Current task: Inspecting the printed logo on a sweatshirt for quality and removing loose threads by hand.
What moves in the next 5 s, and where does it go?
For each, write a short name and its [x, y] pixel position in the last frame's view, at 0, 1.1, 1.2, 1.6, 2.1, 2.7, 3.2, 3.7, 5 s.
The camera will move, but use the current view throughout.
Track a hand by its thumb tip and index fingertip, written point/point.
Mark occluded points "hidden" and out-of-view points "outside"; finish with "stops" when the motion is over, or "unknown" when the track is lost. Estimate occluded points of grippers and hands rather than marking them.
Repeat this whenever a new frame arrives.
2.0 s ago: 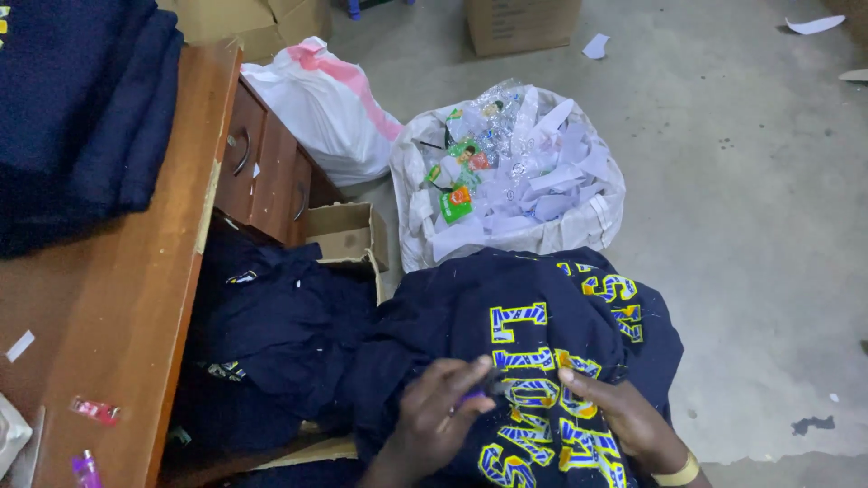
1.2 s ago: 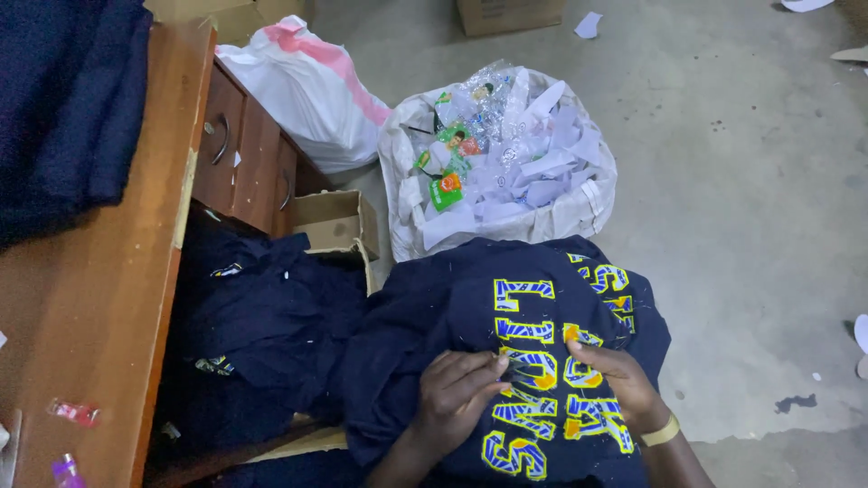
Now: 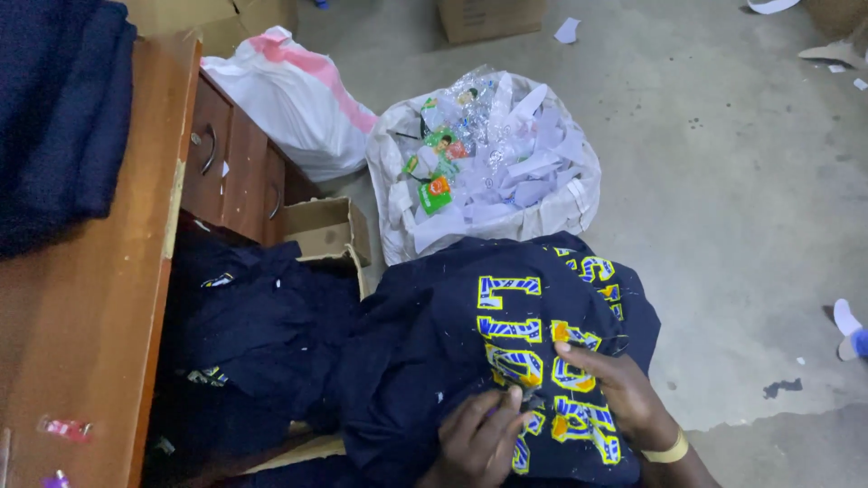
navy sweatshirt with LIONS lettering: [505, 352] [496, 335] [499, 340] [504, 346] [499, 344] [508, 346] stops
purple thread snips: [522, 405] [520, 401] [536, 424] [514, 416] [543, 455] [431, 369] [463, 382] [454, 379] [463, 376]
left hand: [524, 417]/[519, 398] [541, 414]/[534, 382] [556, 438]/[553, 404] [531, 434]/[540, 400] [555, 463]/[577, 446] [449, 372]/[443, 331] [465, 394]/[468, 360] [463, 393]/[473, 367] [466, 389]/[479, 367]
right hand: [573, 383]/[557, 352] [595, 351]/[565, 340] [584, 329]/[556, 328] [565, 365]/[539, 348] [539, 371]/[522, 374] [551, 365]/[532, 366] [555, 371]/[533, 364] [558, 374]/[540, 371] [566, 396]/[552, 394]

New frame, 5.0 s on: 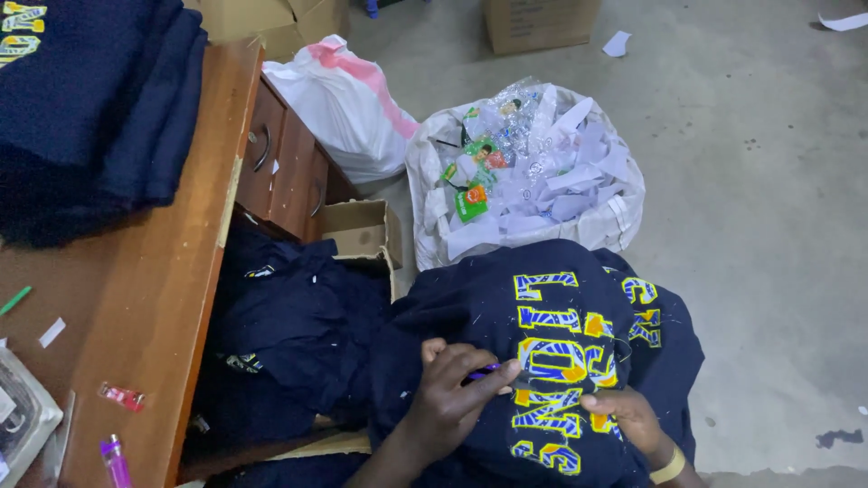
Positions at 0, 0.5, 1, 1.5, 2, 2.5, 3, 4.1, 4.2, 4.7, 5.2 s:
purple thread snips: [499, 373] [487, 372] [486, 422] [502, 408] [501, 412] [502, 404] [540, 434] [535, 386] [534, 389] [527, 395] [534, 389]
left hand: [501, 386]/[516, 365] [501, 386]/[510, 364] [506, 429]/[491, 398] [510, 415]/[495, 394] [509, 418]/[495, 397] [506, 411]/[496, 393] [546, 440]/[538, 412] [530, 395]/[532, 375] [531, 401]/[531, 377] [527, 408]/[527, 381] [530, 400]/[530, 382]
right hand: [599, 408]/[584, 405] [600, 412]/[588, 407] [599, 399]/[585, 393] [587, 401]/[570, 390] [591, 394]/[573, 387] [589, 397]/[572, 383] [580, 386]/[555, 362] [587, 361]/[560, 350] [591, 359]/[564, 352] [590, 359]/[567, 357] [588, 361]/[561, 358]

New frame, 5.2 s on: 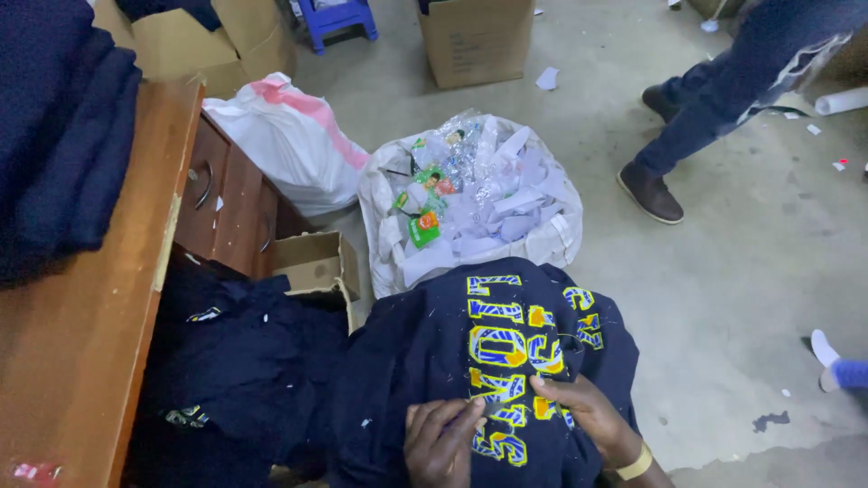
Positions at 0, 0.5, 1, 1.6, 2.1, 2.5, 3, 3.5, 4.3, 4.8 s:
purple thread snips: [486, 411] [488, 413] [494, 410] [483, 422] [487, 435] [485, 426] [488, 428] [481, 423] [474, 423] [481, 430]
left hand: [483, 423]/[481, 404] [488, 427]/[485, 402] [491, 422]/[492, 403] [481, 436]/[480, 408] [489, 448]/[493, 421] [498, 443]/[497, 419] [496, 438]/[498, 420] [489, 436]/[493, 414] [484, 442]/[485, 419] [490, 439]/[493, 420]
right hand: [534, 377]/[510, 376] [535, 380]/[514, 364] [535, 379]/[512, 369] [543, 374]/[518, 368] [543, 373]/[516, 371] [537, 376]/[527, 327] [539, 372]/[522, 337] [537, 374]/[524, 333] [543, 377]/[517, 384] [542, 379]/[524, 366]

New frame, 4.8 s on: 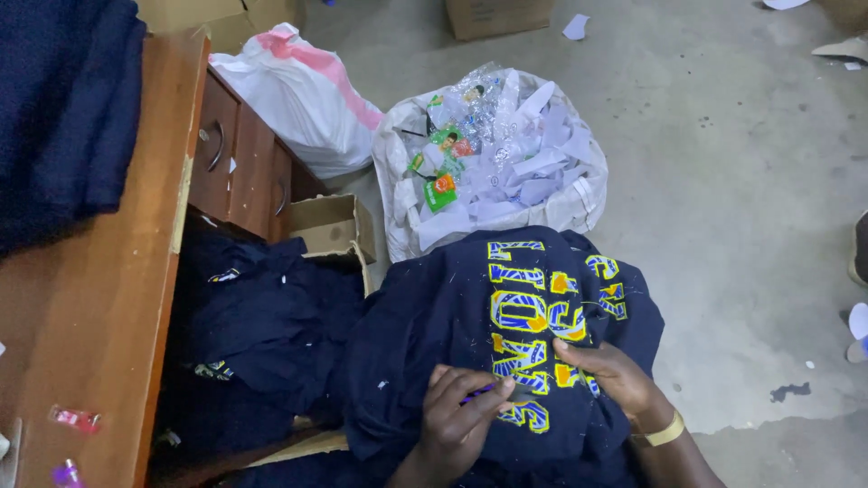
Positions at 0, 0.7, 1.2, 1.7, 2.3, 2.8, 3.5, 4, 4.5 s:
navy sweatshirt with LIONS lettering: [505, 342] [511, 339] [512, 343] [504, 343] [499, 341] [498, 341] [499, 342] [509, 334] [487, 339]
purple thread snips: [499, 392] [494, 388] [499, 390] [497, 384] [516, 416] [511, 405] [505, 412] [499, 392] [522, 408]
left hand: [508, 401]/[512, 382] [503, 404]/[511, 385] [501, 396]/[511, 386] [513, 404]/[510, 375] [521, 415]/[505, 396] [517, 414]/[503, 397] [515, 415]/[501, 394] [513, 398]/[497, 374] [513, 421]/[508, 396]
right hand: [562, 345]/[543, 331] [565, 335]/[554, 300] [566, 338]/[557, 296] [558, 352]/[535, 338] [547, 348]/[530, 343] [549, 362]/[534, 347] [554, 356]/[535, 345] [568, 390]/[543, 375] [576, 368]/[545, 348]

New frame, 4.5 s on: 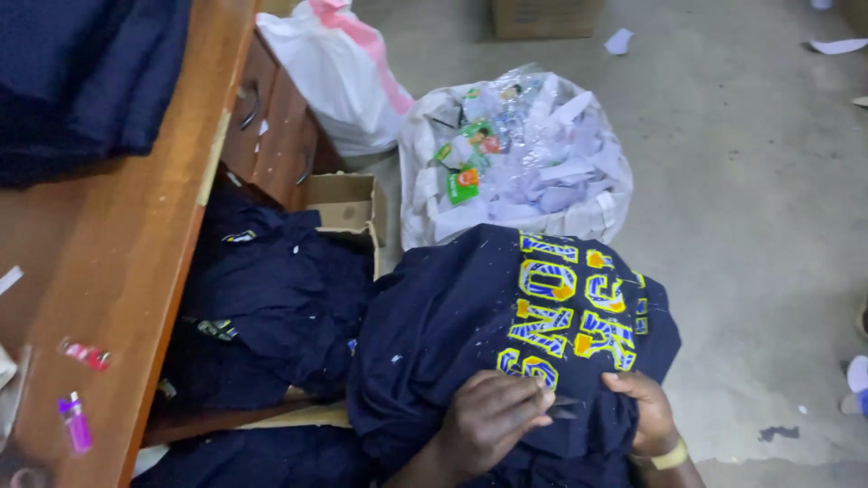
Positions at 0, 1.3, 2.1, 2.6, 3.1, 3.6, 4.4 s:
navy sweatshirt with LIONS lettering: [518, 333] [542, 330] stops
purple thread snips: [556, 407] [527, 401] [532, 390] [526, 380] [532, 404] [532, 387] [525, 386]
left hand: [543, 417]/[545, 392] [530, 404]/[521, 377] [534, 398]/[529, 379] [526, 391]/[517, 373] [536, 409]/[526, 387] [514, 397]/[526, 379] [518, 397]/[524, 370]
right hand: [607, 379]/[577, 353] [631, 369]/[603, 353] [624, 370]/[598, 354] [626, 375]/[602, 362] [606, 378]/[594, 358] [610, 361]/[582, 352] [609, 363]/[583, 352]

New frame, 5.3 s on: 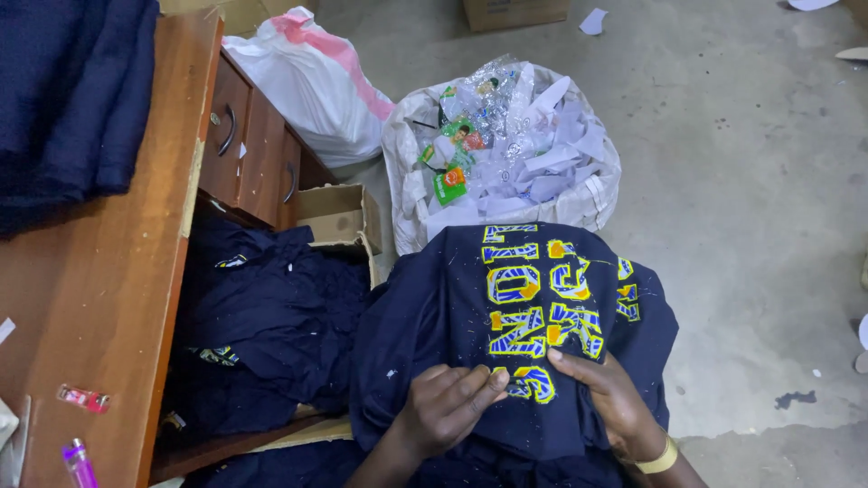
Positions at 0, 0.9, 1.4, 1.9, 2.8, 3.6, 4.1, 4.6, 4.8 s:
purple thread snips: [507, 385] [515, 382] [520, 382] [517, 378] [520, 379] [513, 397] [493, 404] [457, 337] [460, 326]
left hand: [501, 390]/[504, 375] [507, 384]/[510, 373] [511, 381]/[512, 375] [508, 385]/[510, 369] [511, 383]/[514, 373] [522, 409]/[506, 384] [519, 411]/[507, 379] [507, 382]/[527, 366] [505, 377]/[528, 367]

